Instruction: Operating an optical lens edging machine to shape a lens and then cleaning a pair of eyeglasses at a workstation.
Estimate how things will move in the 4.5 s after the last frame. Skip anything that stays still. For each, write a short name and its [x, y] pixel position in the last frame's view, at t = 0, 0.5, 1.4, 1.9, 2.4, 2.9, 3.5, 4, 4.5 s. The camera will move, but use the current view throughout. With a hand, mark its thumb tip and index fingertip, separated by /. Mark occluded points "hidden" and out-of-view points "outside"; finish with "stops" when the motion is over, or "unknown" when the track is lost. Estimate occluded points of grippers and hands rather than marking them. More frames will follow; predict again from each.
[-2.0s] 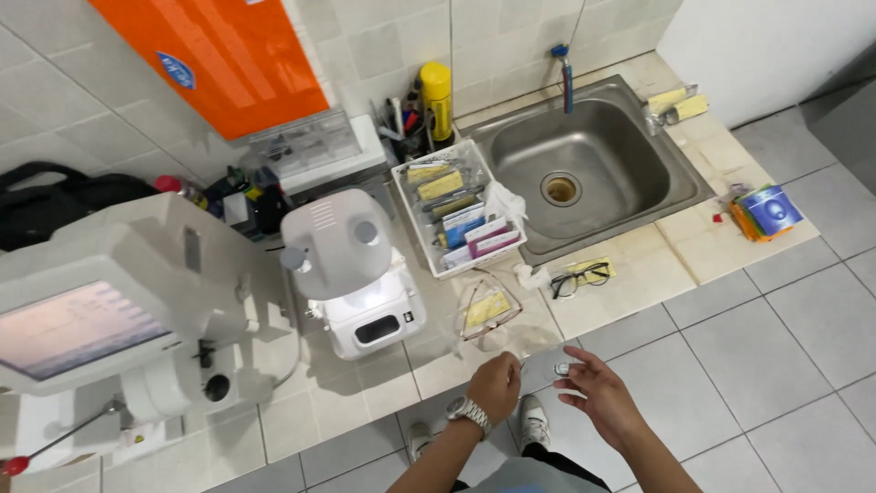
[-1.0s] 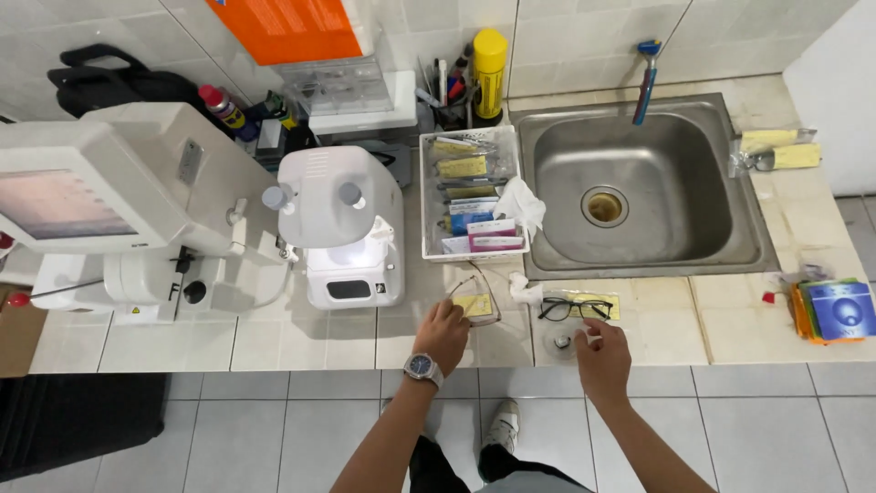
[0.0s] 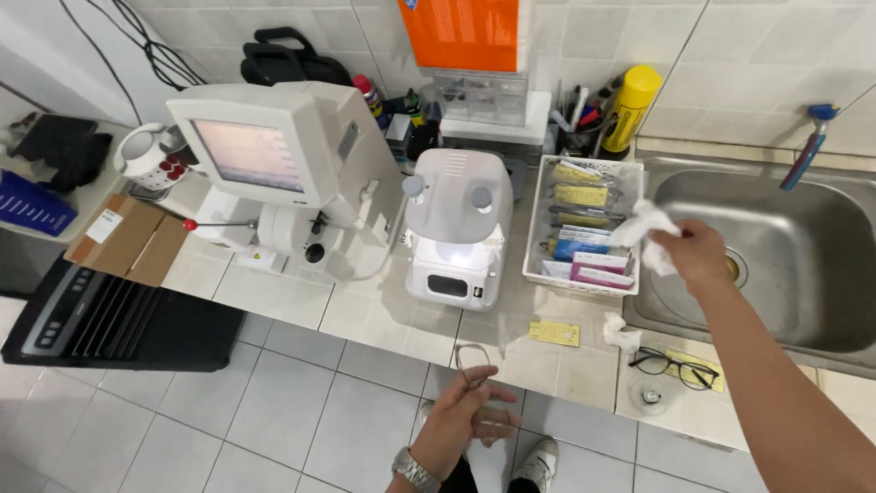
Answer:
thin brown-framed eyeglasses: [482, 389] [507, 377] [567, 350] [576, 345] [585, 356] [579, 343] [568, 332] [595, 360] [585, 359]
large white tissue: [646, 233] [542, 308] [598, 383] [601, 377] [608, 388] [608, 384] [576, 377] [601, 437] [584, 447]
left hand: [486, 385]/[496, 370] [521, 368]/[542, 348] [569, 366]/[561, 312] [581, 359]/[565, 283] [587, 367]/[569, 285] [582, 347]/[580, 306] [563, 340]/[576, 330] [589, 369]/[599, 354] [578, 368]/[592, 351]
right hand: [654, 231]/[665, 229] [584, 353]/[533, 326] [603, 351]/[572, 343] [603, 346]/[589, 340] [611, 344]/[603, 338] [619, 357]/[617, 345] [584, 421]/[570, 374] [592, 397]/[585, 394] [577, 410]/[569, 399]

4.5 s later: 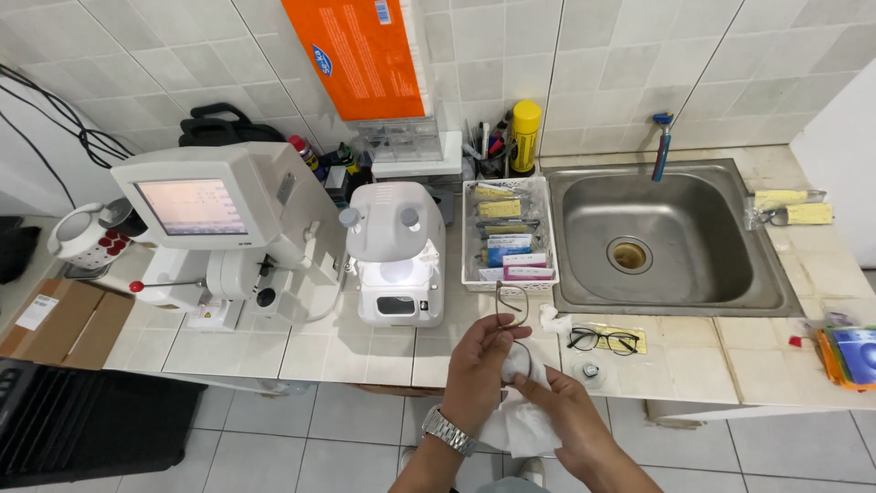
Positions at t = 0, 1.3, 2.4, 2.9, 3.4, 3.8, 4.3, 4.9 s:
thin brown-framed eyeglasses: [512, 330] [457, 342] [548, 375] [545, 373] [522, 340] [524, 339] [578, 377] [563, 429]
large white tissue: [524, 405] [548, 263] [527, 248] stops
left hand: [506, 337]/[516, 322] [451, 343]/[457, 328] [545, 391]/[507, 356] [545, 390]/[543, 382] [479, 328]/[495, 327] [480, 327]/[497, 325] [483, 339]/[472, 313] [477, 349]/[464, 323]
right hand: [515, 377]/[508, 371] [548, 267]/[553, 263] [559, 365]/[547, 360] [567, 369]/[556, 361] [562, 329]/[552, 324] [564, 326]/[553, 321] [594, 341]/[576, 345] [565, 421]/[555, 413]

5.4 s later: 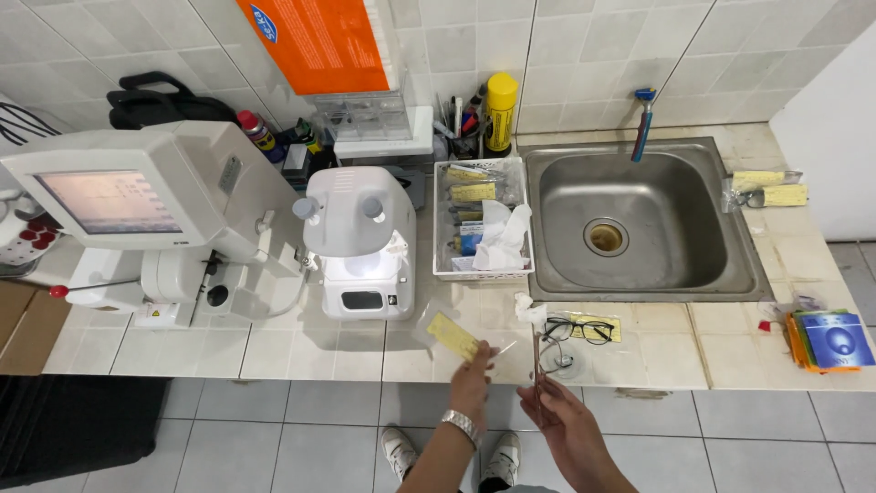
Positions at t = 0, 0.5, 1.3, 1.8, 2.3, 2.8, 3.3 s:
thin brown-framed eyeglasses: [542, 373] [535, 344] [552, 358] [595, 343] [588, 348] [559, 360] [527, 347]
clear plastic bag with yellow label: [456, 338] [465, 369] [534, 457] [518, 415] [513, 438] [519, 428] [460, 478]
left hand: [485, 342]/[498, 352] [442, 360]/[448, 370] [544, 392]/[540, 368] [513, 362]/[515, 376] [507, 369]/[524, 375] [553, 416]/[525, 364] [550, 404]/[513, 387]
right hand: [543, 395]/[533, 377] [540, 368]/[535, 343] [562, 390]/[542, 351] [613, 373]/[609, 347] [616, 332]/[606, 340] [566, 339]/[568, 356] [557, 324]/[563, 343]

